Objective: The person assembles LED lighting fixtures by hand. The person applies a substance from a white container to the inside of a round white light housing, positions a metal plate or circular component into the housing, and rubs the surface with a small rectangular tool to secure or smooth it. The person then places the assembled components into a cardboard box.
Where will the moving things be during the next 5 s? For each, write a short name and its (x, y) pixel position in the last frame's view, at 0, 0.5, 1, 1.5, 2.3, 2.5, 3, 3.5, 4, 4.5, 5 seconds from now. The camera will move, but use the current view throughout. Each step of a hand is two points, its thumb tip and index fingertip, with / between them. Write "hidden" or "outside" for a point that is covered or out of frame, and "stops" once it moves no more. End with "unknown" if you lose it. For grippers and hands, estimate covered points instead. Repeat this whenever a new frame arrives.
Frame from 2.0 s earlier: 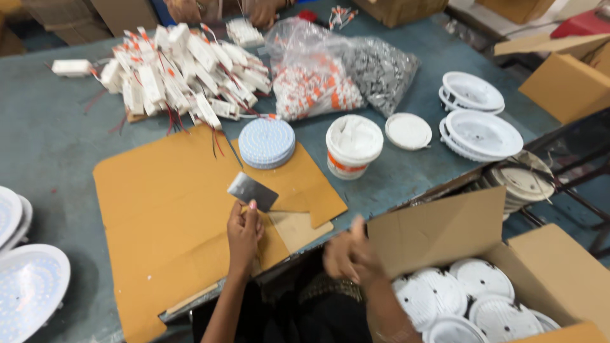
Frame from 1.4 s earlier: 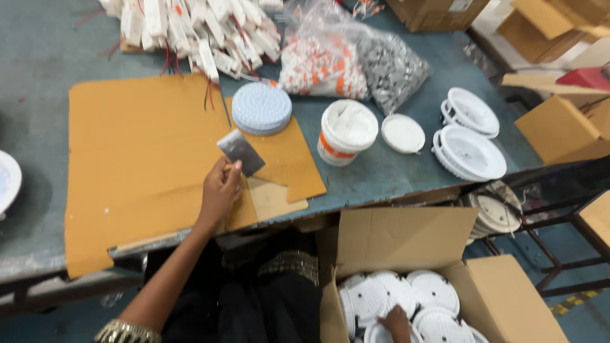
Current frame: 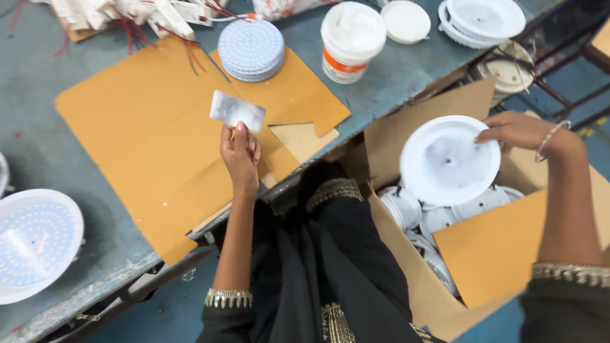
rectangular metal scraper: (237, 111) (176, 115) (235, 87) (281, 107) (270, 124) (286, 114) (252, 96) (183, 77) (174, 81) (163, 86) (168, 90)
round white light housing: (449, 160) (260, 132) (250, 136) (250, 136) (258, 131) (253, 131) stops
left hand: (239, 124)/(242, 129) (184, 130)/(188, 138) (229, 94)/(234, 105) (215, 100)/(219, 120) (235, 110)/(220, 117) (219, 97)/(212, 104) (249, 111)/(250, 115) (180, 87)/(183, 94) (161, 79)/(168, 90) (156, 95)/(161, 99) (161, 101)/(165, 104)
right hand: (473, 140)/(476, 141) (288, 124)/(292, 115) (249, 95)/(244, 78) (284, 112)/(282, 99) (286, 135)/(275, 132) (294, 115)/(289, 111) (267, 101)/(264, 99) (366, 113)/(355, 113) (367, 151)/(358, 156) (292, 136)/(291, 139) (297, 143)/(295, 145)

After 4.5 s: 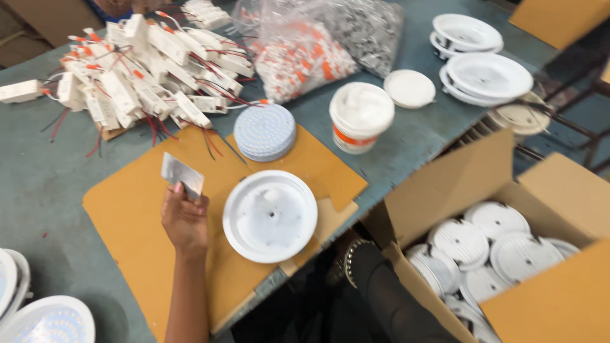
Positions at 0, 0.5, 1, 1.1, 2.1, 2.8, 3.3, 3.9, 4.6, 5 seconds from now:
rectangular metal scraper: (182, 176) (186, 180) (188, 179) (193, 176) (212, 171) (345, 199) (371, 88) (366, 100) (392, 78) (350, 90)
round white light housing: (270, 216) (270, 216) (270, 216) (270, 216) (270, 216) (270, 216) (270, 216) (271, 215) (233, 200) (233, 203)
left hand: (175, 185)/(180, 188) (180, 191)/(183, 193) (182, 190)/(185, 192) (188, 187)/(188, 191) (203, 183)/(205, 187) (333, 210)/(324, 218) (238, 180)/(231, 195) (254, 187)/(244, 197) (221, 180)/(227, 162) (223, 174)/(225, 163)
right hand: (309, 202)/(308, 205) (314, 208)/(313, 209) (322, 213)/(319, 213) (322, 210)/(319, 210) (319, 203)/(313, 200) (365, 224)/(356, 201) (367, 93)/(371, 82) (356, 96)/(355, 92) (395, 80)/(390, 69) (358, 96)/(351, 81)

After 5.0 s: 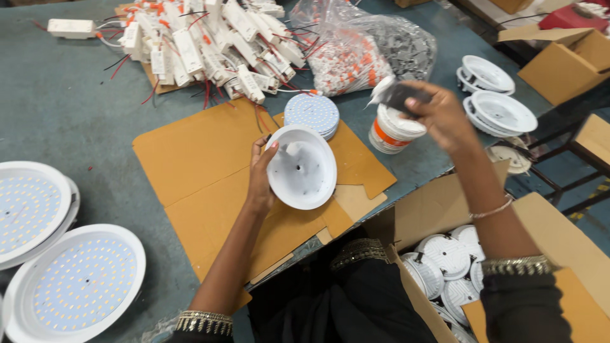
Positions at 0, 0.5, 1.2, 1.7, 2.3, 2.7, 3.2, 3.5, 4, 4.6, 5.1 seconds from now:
rectangular metal scraper: (400, 96) (309, 158) (341, 157) (319, 160) (310, 195) (323, 169) (313, 202) (331, 164) (334, 159) (333, 157) (328, 154)
round white light housing: (300, 167) (302, 166) (318, 171) (314, 171) (307, 167) (308, 168) stops
left hand: (274, 146)/(271, 138) (273, 148)/(271, 143) (306, 162)/(303, 144) (302, 158)/(302, 143) (283, 148)/(286, 138) (287, 151)/(288, 140) (300, 162)/(299, 146) (296, 159)/(295, 145) (291, 157)/(291, 145) stops
right hand: (407, 102)/(402, 89) (319, 179)/(309, 158) (338, 152)/(338, 158) (313, 165)/(312, 150) (328, 202)/(307, 193) (333, 177)/(324, 163) (312, 205)/(311, 191) (331, 169)/(325, 156) (330, 165)/(329, 153) (325, 157)/(330, 165) (320, 159)/(319, 150)

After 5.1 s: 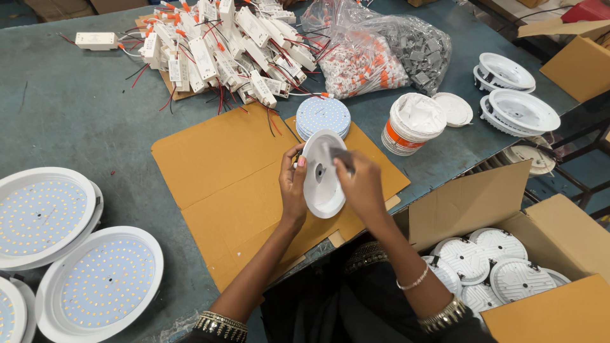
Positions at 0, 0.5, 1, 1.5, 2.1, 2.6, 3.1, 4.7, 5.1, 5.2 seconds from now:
rectangular metal scraper: (340, 157) (311, 200) (319, 175) (330, 162) (338, 197) (311, 178) (349, 179) hidden hidden hidden
round white light housing: (324, 173) (324, 172) (323, 172) (324, 173) (330, 175) (326, 173) (323, 173) (308, 146) (298, 148) (296, 149)
left hand: (301, 159)/(305, 147) (293, 156)/(300, 147) (294, 157)/(299, 146) (295, 158)/(300, 147) (307, 166)/(310, 152) (298, 161)/(303, 148) (292, 157)/(298, 146) (307, 133)/(310, 127) (290, 123)/(296, 124) (286, 122)/(294, 125)
right hand: (332, 162)/(331, 153) (324, 207)/(307, 189) (332, 188)/(317, 171) (341, 174)/(330, 160) (337, 203)/(335, 188) (324, 192)/(311, 174) (354, 188)/(342, 175) unknown

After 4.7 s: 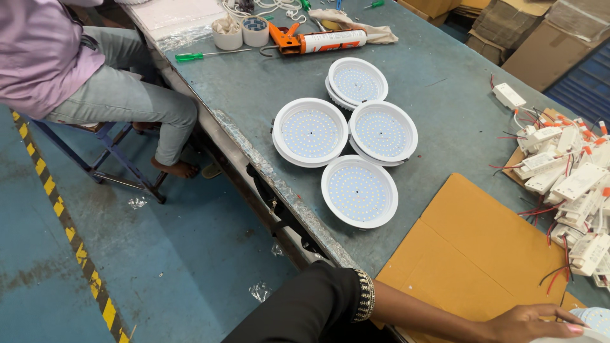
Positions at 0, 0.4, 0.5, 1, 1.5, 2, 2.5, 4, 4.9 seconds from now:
round white light housing: (567, 338) (550, 323) (547, 321) outside outside outside stops
metal-backed round LED plate: (595, 321) (595, 321) (595, 321) (595, 321) (595, 321) (595, 321) (595, 321) (602, 335) outside
left hand: (579, 330)/(584, 330) (572, 301)/(568, 307) (569, 294)/(566, 305) (564, 323)/outside (518, 289)/(491, 284) (511, 277)/(499, 270) (541, 327)/(544, 309) outside (491, 321)/outside

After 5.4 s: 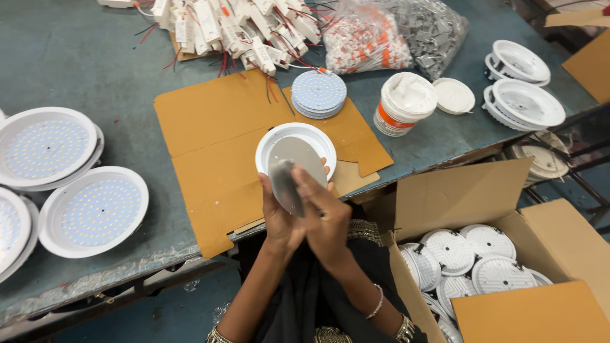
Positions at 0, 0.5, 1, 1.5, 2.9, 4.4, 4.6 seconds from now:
rectangular metal scraper: (289, 184) (294, 186) (413, 87) (410, 88) (409, 85) (290, 183) (293, 170)
metal-backed round LED plate: (297, 172) (295, 171) (280, 178) (276, 185) (260, 186) (295, 167) (297, 171)
left hand: (256, 177)/(299, 155) (258, 167)/(299, 152) (242, 171)/(284, 154) (238, 178)/(278, 162) (215, 182)/(260, 159) (254, 168)/(299, 149) (261, 167)/(301, 154)
right hand: (301, 191)/(297, 170) (313, 209)/(294, 190) (423, 94)/(418, 82) (403, 92)/(399, 73) (415, 84)/(421, 67) (319, 207)/(295, 187) (329, 182)/(310, 165)

